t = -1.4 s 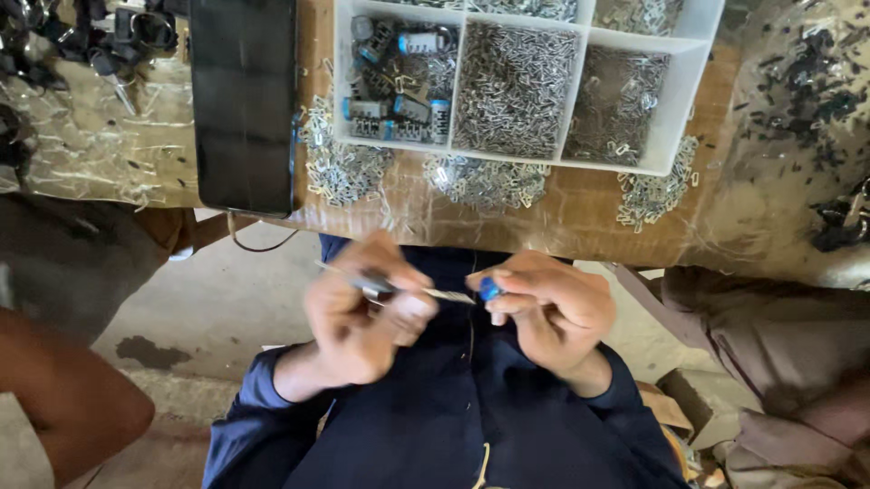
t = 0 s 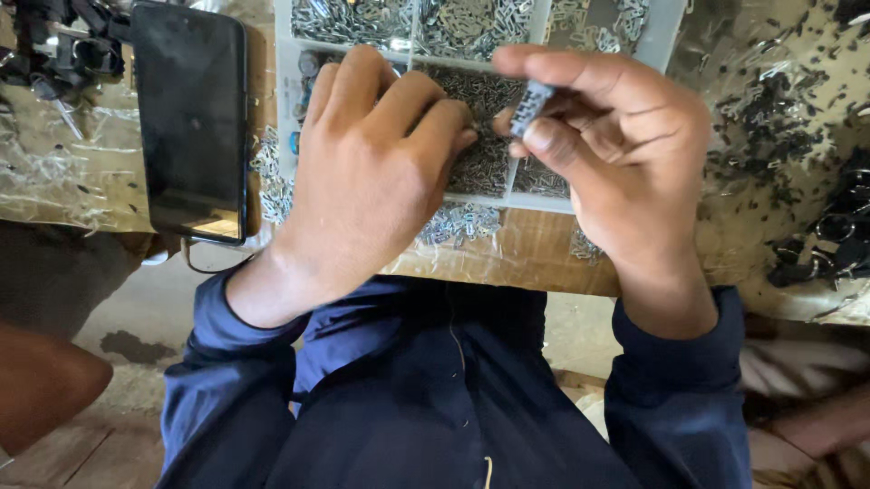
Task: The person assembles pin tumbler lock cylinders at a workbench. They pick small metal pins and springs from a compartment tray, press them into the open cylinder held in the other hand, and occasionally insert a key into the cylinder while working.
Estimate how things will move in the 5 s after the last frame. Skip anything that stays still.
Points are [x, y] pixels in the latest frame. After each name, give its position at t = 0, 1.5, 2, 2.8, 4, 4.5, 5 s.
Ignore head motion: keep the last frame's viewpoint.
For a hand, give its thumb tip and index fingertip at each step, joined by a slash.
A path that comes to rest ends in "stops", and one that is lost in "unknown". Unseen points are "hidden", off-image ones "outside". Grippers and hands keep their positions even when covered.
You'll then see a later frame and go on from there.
blue-capped lock cylinder: [530, 109] [508, 156] [522, 124] [501, 150] [509, 156] stops
left hand: [473, 134]/[467, 113] [490, 148]/[478, 135] [490, 136]/[477, 111] [485, 157]/[469, 139] [495, 153]/[477, 139] [495, 156]/[480, 136] [482, 157]/[477, 139]
right hand: [535, 120]/[545, 59] [513, 153]/[526, 129] [515, 145]/[538, 83] [506, 158]/[512, 134] [506, 161]/[525, 126] [505, 164]/[524, 126] [512, 153]/[529, 116]

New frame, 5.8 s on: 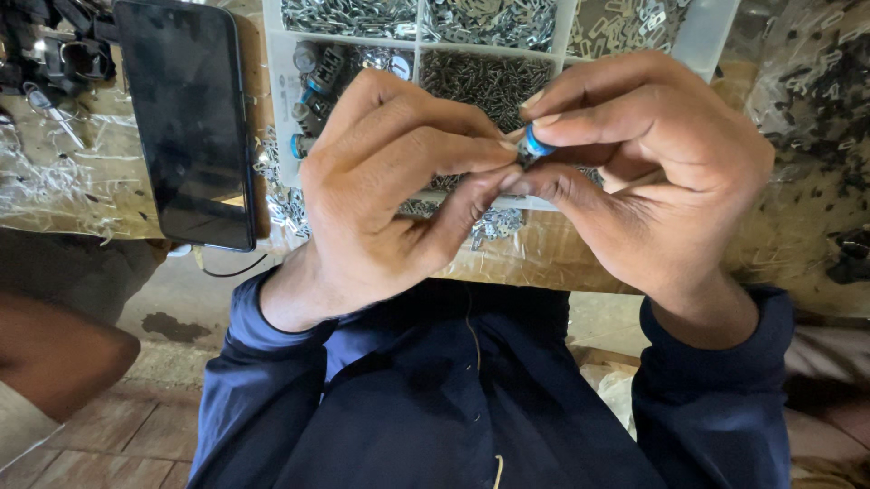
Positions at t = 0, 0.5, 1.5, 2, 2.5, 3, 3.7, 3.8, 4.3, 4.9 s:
blue-capped lock cylinder: [533, 147] [540, 123] [539, 139] [543, 135] [544, 141] [554, 137] [577, 100] [560, 106] [547, 130] [542, 148]
left hand: [511, 165]/[496, 147] [512, 153]/[498, 126] [507, 164]/[487, 139] [517, 166]/[505, 141] [508, 168]/[494, 148] [505, 179]/[482, 159] [500, 136]/[491, 106] [517, 131]/[496, 109] [500, 145]/[496, 122] [505, 165]/[484, 147]
right hand: [530, 155]/[552, 116] [539, 146]/[561, 83] [549, 141]/[560, 108] [554, 136]/[563, 104] [556, 141]/[566, 104] [566, 135]/[578, 99] [577, 126]/[597, 54] [547, 138]/[582, 61] [539, 147]/[574, 92] [519, 169]/[563, 125]

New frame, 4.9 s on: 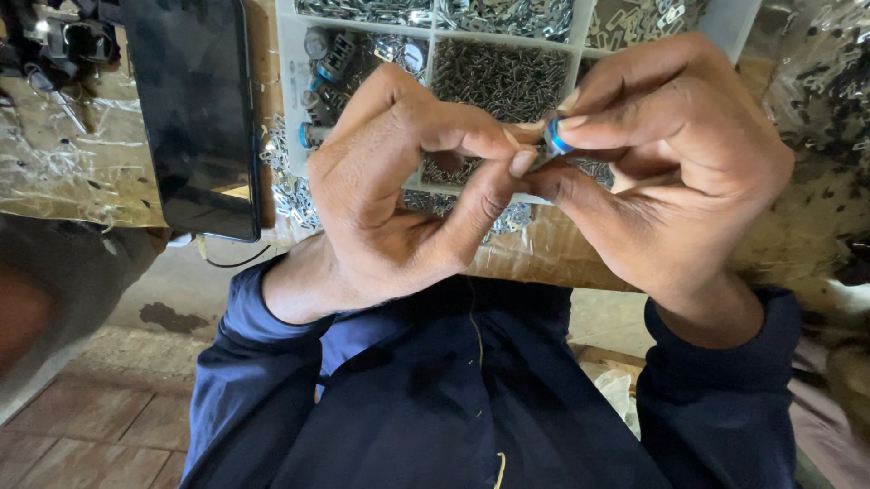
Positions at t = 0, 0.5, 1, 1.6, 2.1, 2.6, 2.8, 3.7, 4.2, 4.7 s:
blue-capped lock cylinder: [552, 143] [540, 147] [557, 121] [543, 141] [534, 142] [538, 149] [541, 145] [533, 113] [611, 327] [546, 311]
left hand: [516, 159]/[495, 140] [511, 167]/[494, 166] [512, 119]/[517, 102] [513, 144]/[483, 136] [508, 144]/[479, 137] [521, 143]/[477, 132] [512, 156]/[486, 149] [486, 141]/[467, 112] unknown
right hand: [528, 164]/[575, 120] [516, 169]/[559, 141] [551, 151]/[595, 92] [528, 160]/[570, 119] [521, 169]/[556, 119] [510, 164]/[557, 130] [522, 159]/[570, 126] [534, 166]/[584, 114] [591, 348]/[633, 327] [533, 328]/[567, 304]

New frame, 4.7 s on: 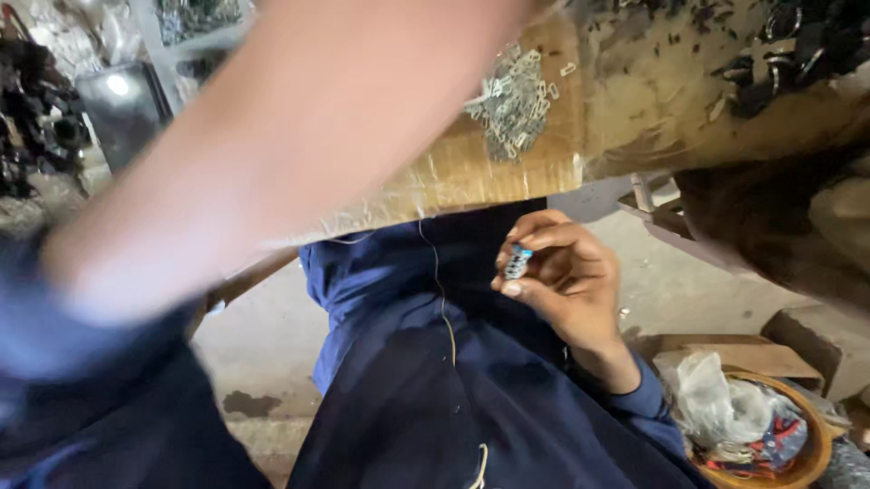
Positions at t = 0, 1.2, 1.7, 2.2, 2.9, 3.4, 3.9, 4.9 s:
blue-capped lock cylinder: [518, 262] [595, 246] [518, 283] [522, 279] [527, 282] [499, 270] [520, 284] [455, 294]
right hand: [514, 284]/[533, 248] [578, 273]/[615, 228] [509, 312]/[528, 264] [507, 309]/[532, 262] [517, 314]/[539, 266] [488, 300]/[497, 252] [513, 309]/[519, 269] [466, 313]/[453, 275]

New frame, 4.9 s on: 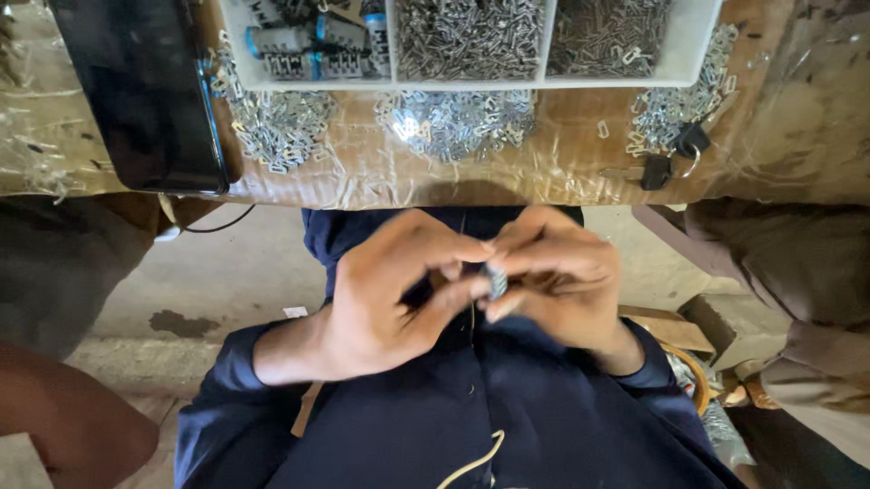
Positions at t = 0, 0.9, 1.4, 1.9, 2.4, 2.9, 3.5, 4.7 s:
blue-capped lock cylinder: [495, 278] [489, 278] [520, 258] [515, 250] [484, 268] [484, 263] [490, 270] [492, 256]
left hand: [470, 280]/[479, 246] [471, 291]/[483, 274] [453, 221]/[463, 194] [440, 235]/[448, 221] [458, 298]/[472, 282] [429, 249]/[410, 218] [387, 202]/[380, 187] [383, 220]/[382, 199]
right hand: [498, 299]/[500, 261] [489, 299]/[493, 257] [511, 279]/[533, 237] [505, 274]/[530, 223] [484, 303]/[490, 253] [486, 299]/[480, 247] [489, 297]/[492, 246] [486, 277]/[498, 231]

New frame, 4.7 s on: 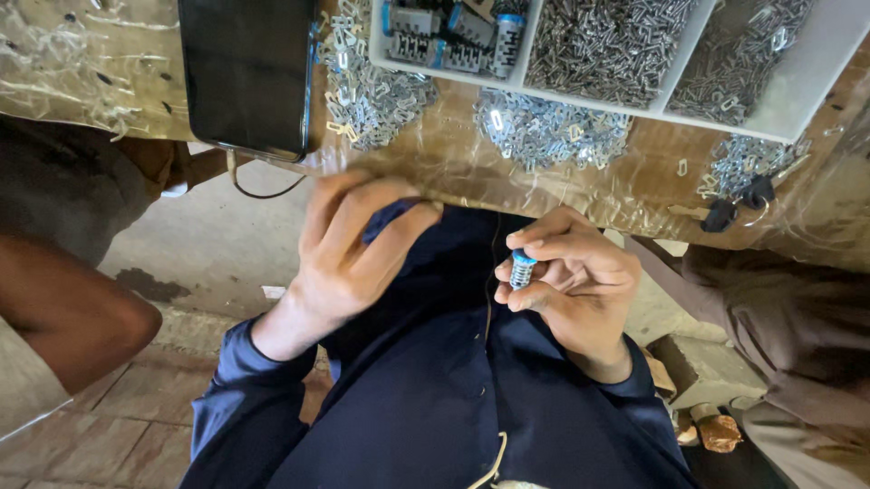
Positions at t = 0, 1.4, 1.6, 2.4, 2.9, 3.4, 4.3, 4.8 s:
blue-capped lock cylinder: [522, 269] [598, 250] [510, 259] hidden hidden hidden hidden hidden
black-headed keys on a ring: [738, 204] [488, 231] [412, 248] hidden hidden hidden hidden hidden
blue-capped lock cylinder: hidden hidden hidden hidden outside [691, 12] [707, 13] [661, 46]
left hand: [426, 216]/[435, 194] [535, 246]/[541, 222] [463, 254]/[455, 236] [451, 25]/outside [558, 36]/outside [610, 41]/[605, 11] [619, 17]/outside [629, 42]/[619, 7]
right hand: [511, 288]/[535, 246] [595, 271]/[619, 244] [522, 265]/[530, 252] [627, 217]/[655, 183] outside [713, 15]/outside [682, 44]/outside [662, 64]/outside

